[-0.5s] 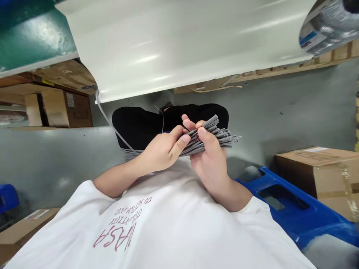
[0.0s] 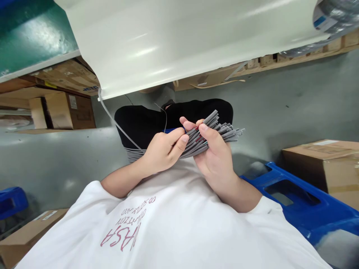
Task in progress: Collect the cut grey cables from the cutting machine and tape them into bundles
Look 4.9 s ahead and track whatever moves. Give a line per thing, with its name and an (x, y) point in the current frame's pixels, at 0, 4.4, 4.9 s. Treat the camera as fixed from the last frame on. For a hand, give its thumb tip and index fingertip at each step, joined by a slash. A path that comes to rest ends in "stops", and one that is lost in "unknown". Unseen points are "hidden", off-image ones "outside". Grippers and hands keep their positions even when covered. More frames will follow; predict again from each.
bundle of grey cables: (194, 142) outside outside
left hand: (188, 139)/(180, 147) outside unknown

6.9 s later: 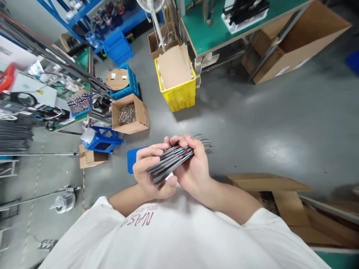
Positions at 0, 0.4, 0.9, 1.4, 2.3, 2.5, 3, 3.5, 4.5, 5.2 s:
bundle of grey cables: (175, 158) (184, 161) (187, 171) (180, 169) (194, 144) (215, 145) (303, 130) (227, 143) (310, 137) (216, 150)
left hand: (178, 179)/(160, 158) (175, 174)/(163, 165) (185, 193)/(169, 191) unknown
right hand: (188, 138)/(191, 143) (201, 142)/(204, 146) (201, 147)/(203, 155) (192, 148)/(197, 153) (211, 137)/(215, 138) (245, 130)/(250, 134) (252, 124)/(257, 123) (241, 135)/(245, 141) (264, 130)/(264, 135) (234, 142)/(238, 143)

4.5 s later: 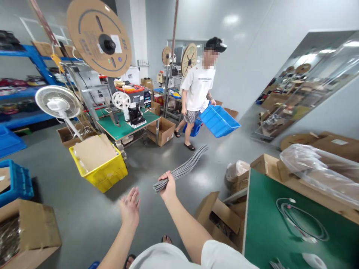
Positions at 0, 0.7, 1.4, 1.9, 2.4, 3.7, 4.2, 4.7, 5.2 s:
bundle of grey cables: (182, 169) (157, 206) (169, 181) (180, 161) (152, 228) (106, 226) (113, 185) (129, 226) (140, 202)
left hand: (124, 201)/(133, 192) (93, 237)/(105, 223) (115, 210)/(124, 202) (137, 190)/(143, 183) (136, 216)/(146, 212) (27, 189)/(29, 180) (127, 180)/(127, 183) (124, 229)/(127, 212) (122, 240)/(123, 230)
right hand: (168, 174)/(170, 177) (163, 191)/(166, 189) (171, 172)/(174, 173) (167, 179)/(169, 181) (144, 222)/(148, 219) unknown

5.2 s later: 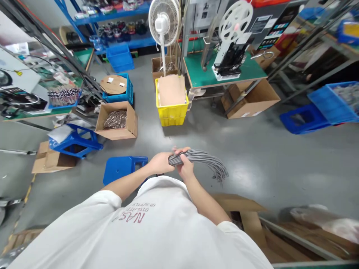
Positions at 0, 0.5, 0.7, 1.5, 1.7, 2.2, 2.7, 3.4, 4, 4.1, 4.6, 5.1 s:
bundle of grey cables: (199, 156) (176, 157) (188, 156) (262, 155) (214, 161) (189, 164) (254, 156) (212, 164) (215, 162) (235, 153) (272, 147) (194, 164)
left hand: (175, 167)/(176, 162) (174, 164)/(172, 144) (166, 151)/(168, 147) (199, 137)/(211, 134) (177, 142)/(185, 139) (166, 147)/(172, 148) (177, 140)/(186, 140) (157, 151)/(164, 151) (167, 146)/(173, 145) (167, 145)/(174, 144) (196, 136)/(203, 132) (149, 154)/(154, 152)
right hand: (179, 157)/(183, 152) (187, 150)/(188, 152) (211, 149)/(212, 153) (222, 152)/(226, 151) (224, 156)/(225, 157) (214, 156)/(217, 159) (232, 150)/(237, 150) (219, 158)/(221, 161) (238, 152)/(241, 156) (244, 149)/(246, 152) (216, 148)/(216, 149) (212, 159)/(214, 158)

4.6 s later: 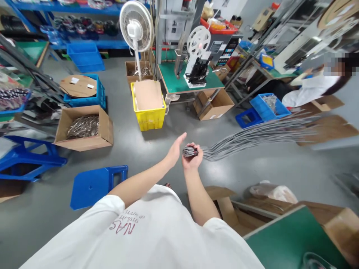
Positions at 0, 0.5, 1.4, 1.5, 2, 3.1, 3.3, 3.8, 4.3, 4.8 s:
bundle of grey cables: (236, 142) (177, 165) (237, 144) (242, 139) (187, 166) (230, 152) (216, 153) (166, 167) (205, 147) (242, 142)
left hand: (178, 138)/(184, 134) (131, 161)/(137, 159) (168, 143)/(177, 139) (181, 141)/(189, 137) (151, 155)/(158, 152) (181, 141)/(189, 139) (171, 144)/(177, 141) (130, 163)/(136, 160) (153, 147)/(160, 145) (188, 138)/(192, 134)
right hand: (195, 148)/(196, 149) (193, 158)/(194, 157) (195, 149)/(198, 147) (199, 150)/(201, 148) (195, 157)/(197, 157) (195, 151)/(198, 151) (199, 153)/(201, 154) (186, 156)/(187, 156) (210, 142)/(214, 142) (206, 149)/(208, 149)

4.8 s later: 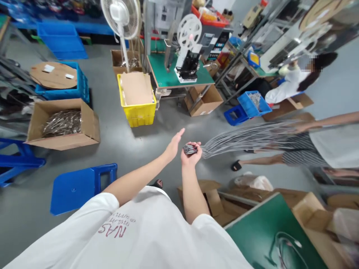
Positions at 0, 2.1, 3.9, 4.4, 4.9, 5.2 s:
bundle of grey cables: (230, 140) (149, 178) (219, 151) (267, 182) (291, 242) (291, 252)
left hand: (178, 137)/(182, 132) (143, 182)/(153, 177) (211, 127)/(211, 127) (275, 167)/(276, 166) (288, 233)/(288, 234) (278, 234)/(282, 241)
right hand: (195, 148)/(197, 147) (153, 189)/(154, 187) (219, 162)/(220, 162) (252, 176)/(250, 177) (284, 226)/(276, 225) (292, 236)/(286, 235)

